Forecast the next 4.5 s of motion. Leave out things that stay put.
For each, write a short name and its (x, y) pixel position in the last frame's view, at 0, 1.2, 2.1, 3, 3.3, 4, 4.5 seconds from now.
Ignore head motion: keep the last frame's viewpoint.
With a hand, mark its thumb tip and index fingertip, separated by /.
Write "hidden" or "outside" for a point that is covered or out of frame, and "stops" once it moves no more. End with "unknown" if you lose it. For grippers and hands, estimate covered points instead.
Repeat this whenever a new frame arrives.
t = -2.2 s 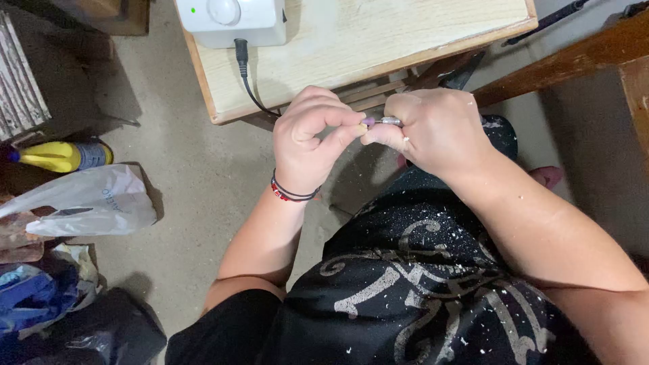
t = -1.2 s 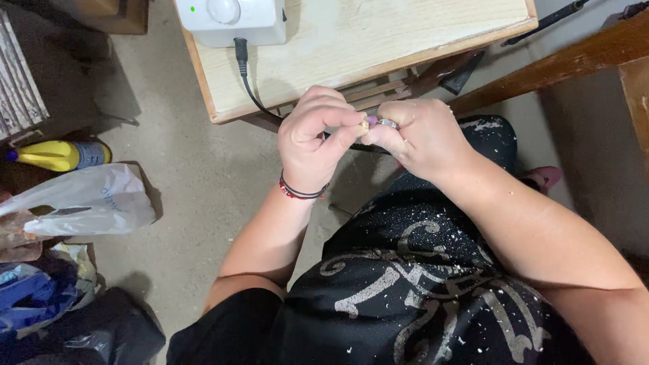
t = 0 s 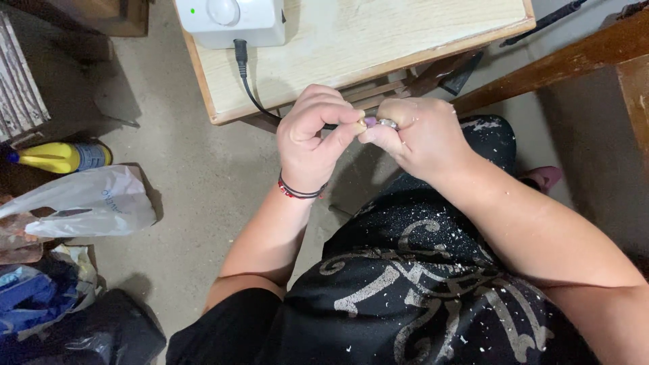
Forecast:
rotary handpiece with purple grinding bit: (391, 124) (393, 126) (394, 124) (407, 115) (420, 107) (416, 107) (401, 119)
small artificial tooth: (362, 122) (362, 124) (364, 127) (363, 116) (373, 115) (375, 114) (368, 118)
left hand: (364, 119)/(359, 117) (362, 121)/(358, 117) (365, 123)/(360, 120) (366, 117)/(359, 113) (372, 117)/(371, 115) (368, 115)/(378, 105) (365, 115)/(372, 112)
right hand: (361, 125)/(392, 137) (367, 129)/(395, 129) (362, 134)/(397, 131) (373, 110)/(385, 124) (373, 112)/(380, 120) (380, 106)/(386, 117) (371, 118)/(379, 126)

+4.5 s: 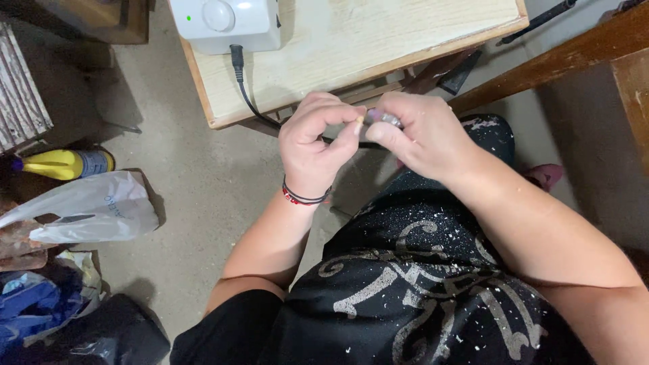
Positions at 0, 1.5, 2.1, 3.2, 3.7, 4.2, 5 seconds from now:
right hand: (364, 120)/(373, 128) (361, 120)/(383, 137) (360, 121)/(388, 132) (363, 122)/(392, 126) (361, 118)/(380, 131) (363, 117)/(379, 130) (365, 117)/(383, 137)

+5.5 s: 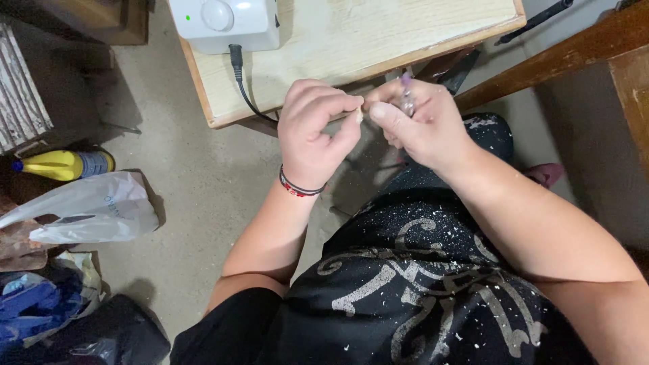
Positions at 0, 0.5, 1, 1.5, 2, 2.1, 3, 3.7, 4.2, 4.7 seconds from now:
rotary handpiece with purple grinding bit: (408, 107) (404, 108) (402, 112) (396, 116) (397, 113) (393, 129) (396, 135) stops
small artificial tooth: (360, 109) (368, 120) (366, 125) (367, 129) (358, 136) (359, 140) (368, 141) (369, 145) (370, 147) (370, 141)
left hand: (355, 107)/(360, 103) (364, 115)/(365, 120) (364, 121)/(360, 131) (365, 124)/(357, 133) (362, 133)/(353, 141) (366, 143)/(355, 142) (379, 152)/(366, 142) (380, 151)/(366, 145) (377, 154)/(370, 148) (380, 149)/(368, 143)
right hand: (370, 107)/(371, 117) (369, 121)/(375, 129) (371, 124)/(373, 131) (370, 125)/(373, 132) (372, 122)/(374, 129) (372, 135)/(380, 137) (370, 155)/(383, 142) (371, 153)/(385, 134) (370, 158)/(381, 142) (371, 151)/(388, 144)

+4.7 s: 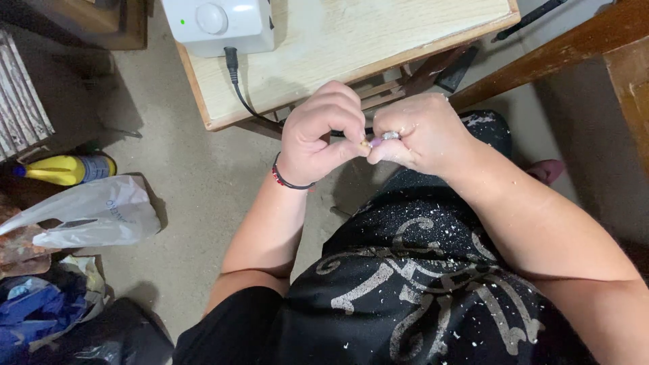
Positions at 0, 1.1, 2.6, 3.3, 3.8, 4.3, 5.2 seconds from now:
rotary handpiece with purple grinding bit: (392, 136) (396, 112) (404, 109) (406, 95) (376, 34) (310, 10) (310, 10)
small artificial tooth: (364, 143) (369, 119) (368, 122) hidden hidden hidden hidden
left hand: (374, 150)/(363, 145) (367, 124)/(371, 115) (366, 125)/(366, 123) (280, 43)/(288, 47) (291, 60)/(289, 52) (337, 70)/(333, 70) outside
right hand: (366, 153)/(384, 146) (370, 120)/(374, 128) (371, 121)/(378, 129) (377, 109)/(414, 117) (368, 8)/outside (329, 4)/outside outside

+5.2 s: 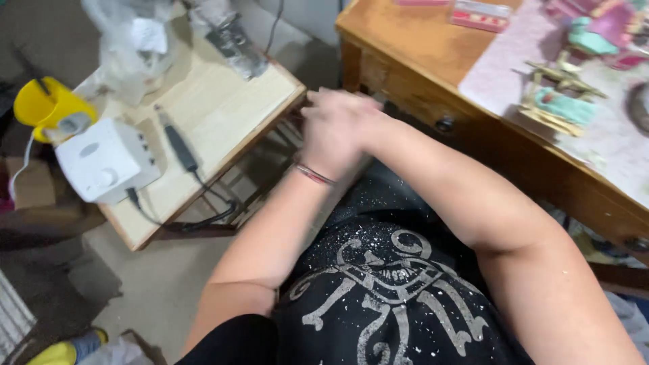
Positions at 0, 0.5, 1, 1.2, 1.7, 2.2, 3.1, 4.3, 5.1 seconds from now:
brass articulator with green dental casts: (568, 77) (568, 77) (568, 77) (568, 77) (568, 77) (568, 77) (568, 77) (586, 72) (583, 74)
left hand: (367, 111)/(366, 104) (416, 27)/(413, 26) (537, 46)/(529, 38) (545, 41)/(540, 36) (569, 27)/(554, 23) outside (618, 35)/outside (614, 39)/outside (614, 43)/outside
right hand: (355, 107)/(358, 97) (428, 123)/(461, 145) outside outside outside outside outside outside outside

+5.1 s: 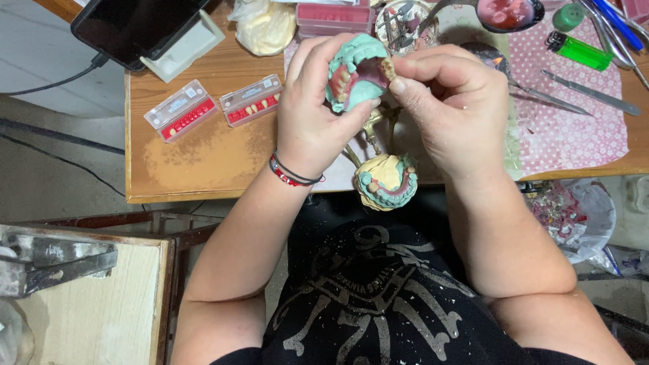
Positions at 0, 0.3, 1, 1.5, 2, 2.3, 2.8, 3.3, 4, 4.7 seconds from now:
brass articulator with green dental casts: (373, 124) (371, 122) (368, 119) (369, 118) (367, 118) (367, 118) (368, 118) (368, 119) (378, 118) (398, 137)
left hand: (372, 100)/(357, 38) (373, 100)/(353, 36) (367, 97)/(345, 34) (368, 97)/(347, 37) (368, 98)/(347, 37) (369, 97)/(348, 38) (370, 97)/(349, 36) (371, 97)/(350, 36) (381, 102)/(376, 40) (365, 223)/(413, 86)
right hand: (391, 79)/(396, 67) (399, 79)/(402, 63) (397, 71)/(391, 76) (397, 76)/(395, 81) (394, 74)/(394, 84) (392, 73)/(392, 84) (386, 79)/(389, 74) (384, 77)/(391, 77) (389, 182)/(433, 69) (388, 179)/(430, 91)

